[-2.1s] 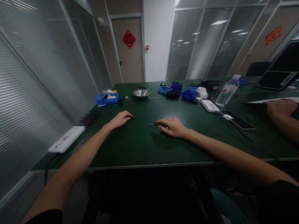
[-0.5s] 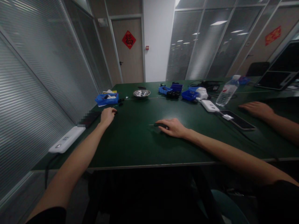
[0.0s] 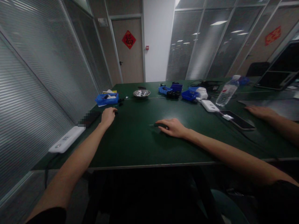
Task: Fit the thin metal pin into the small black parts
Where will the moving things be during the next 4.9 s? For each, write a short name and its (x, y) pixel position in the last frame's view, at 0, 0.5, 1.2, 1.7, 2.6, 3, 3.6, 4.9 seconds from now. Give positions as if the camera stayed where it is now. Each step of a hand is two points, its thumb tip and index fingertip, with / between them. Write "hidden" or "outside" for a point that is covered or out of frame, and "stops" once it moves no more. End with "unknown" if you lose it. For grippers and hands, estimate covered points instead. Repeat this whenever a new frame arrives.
small black part: hidden hidden hidden (116, 113) (116, 112) (121, 114) (144, 126) (144, 125)
left hand: (114, 112)/(118, 110) (114, 111)/(117, 110) (114, 112)/(116, 109) (115, 113)/(115, 110) (115, 112)/(116, 111) (124, 114)/(123, 113) (145, 128)/(148, 123) (145, 128)/(147, 127)

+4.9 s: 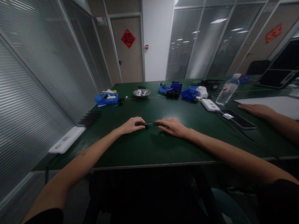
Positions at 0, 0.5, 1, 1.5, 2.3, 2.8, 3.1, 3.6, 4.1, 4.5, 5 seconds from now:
small black part: (144, 125) (144, 126) (145, 126) (146, 127) (147, 127) (149, 126) (148, 125) (138, 118) (139, 119) (124, 113) (114, 111)
left hand: (145, 127)/(147, 126) (145, 128)/(146, 126) (146, 129)/(148, 127) (146, 129)/(148, 128) (150, 132)/(149, 128) (152, 131)/(150, 128) (150, 128)/(147, 128) (138, 119)/(138, 118) (140, 120)/(141, 119) (124, 115)/(125, 113) (114, 114)/(114, 111)

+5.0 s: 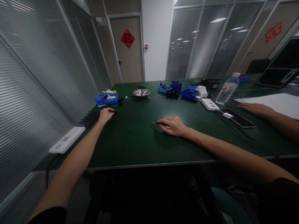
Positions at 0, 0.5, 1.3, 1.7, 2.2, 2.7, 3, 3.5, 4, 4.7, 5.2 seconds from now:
small black part: hidden hidden hidden (116, 112) (119, 112) (145, 125) stops
left hand: (114, 114)/(114, 111) (114, 113)/(115, 110) (114, 113)/(117, 110) (115, 113)/(117, 111) (120, 114)/(122, 112) (146, 128)/(149, 125) (146, 128)/(148, 126) (146, 128)/(148, 126) (145, 127)/(148, 125) (148, 130)/(151, 127) (148, 129)/(150, 127)
right hand: (161, 126)/(157, 123) (162, 126)/(157, 123) (161, 127)/(157, 123) (161, 127)/(157, 123) (161, 127)/(157, 123) (161, 130)/(156, 126) (162, 131)/(156, 127) (162, 132)/(156, 129) (161, 132)/(155, 127) (160, 130)/(155, 125) (163, 131)/(158, 129)

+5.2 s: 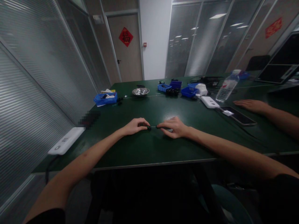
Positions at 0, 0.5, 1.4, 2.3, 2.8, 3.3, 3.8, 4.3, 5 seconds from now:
small black part: (146, 126) (146, 126) (146, 126) (147, 126) (139, 123) (115, 113) (112, 112) (111, 112) hidden
left hand: (148, 128)/(150, 127) (147, 128)/(150, 127) (147, 128)/(152, 122) (147, 127)/(152, 127) (141, 125)/(143, 125) (117, 114)/(118, 112) (113, 113)/(114, 111) stops
right hand: (163, 130)/(157, 128) (162, 131)/(157, 128) (162, 125)/(157, 122) stops

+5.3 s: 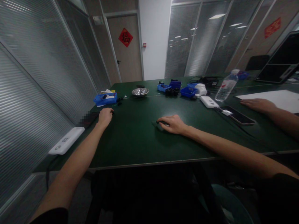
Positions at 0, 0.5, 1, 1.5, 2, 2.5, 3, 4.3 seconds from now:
small black part: (112, 113) (136, 117) (145, 125) (145, 125) (146, 126) (146, 126) (137, 127) (136, 123)
left hand: (112, 113)/(114, 111) (136, 119)/(140, 115) (146, 126)/(150, 120) (145, 126)/(149, 120) (147, 128)/(151, 122) (148, 128)/(152, 121) (139, 131)/(146, 126) (136, 126)/(143, 119)
right hand: (161, 124)/(158, 122) (161, 125)/(157, 122) (161, 129)/(156, 125) (161, 129)/(155, 125) (160, 131)/(154, 127) (160, 129)/(155, 124) stops

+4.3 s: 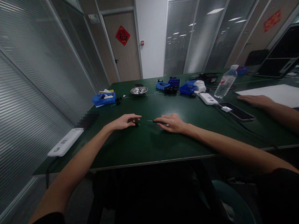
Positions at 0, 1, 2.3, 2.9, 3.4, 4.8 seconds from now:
small black part: (135, 123) (110, 112) hidden hidden hidden hidden
small black part: hidden hidden (109, 113) (139, 121) (143, 124) (144, 125)
left hand: (135, 125)/(142, 118) (111, 114)/(112, 110) (107, 113)/(110, 111) (141, 123)/(144, 118) (144, 126)/(146, 124) (145, 127)/(148, 125)

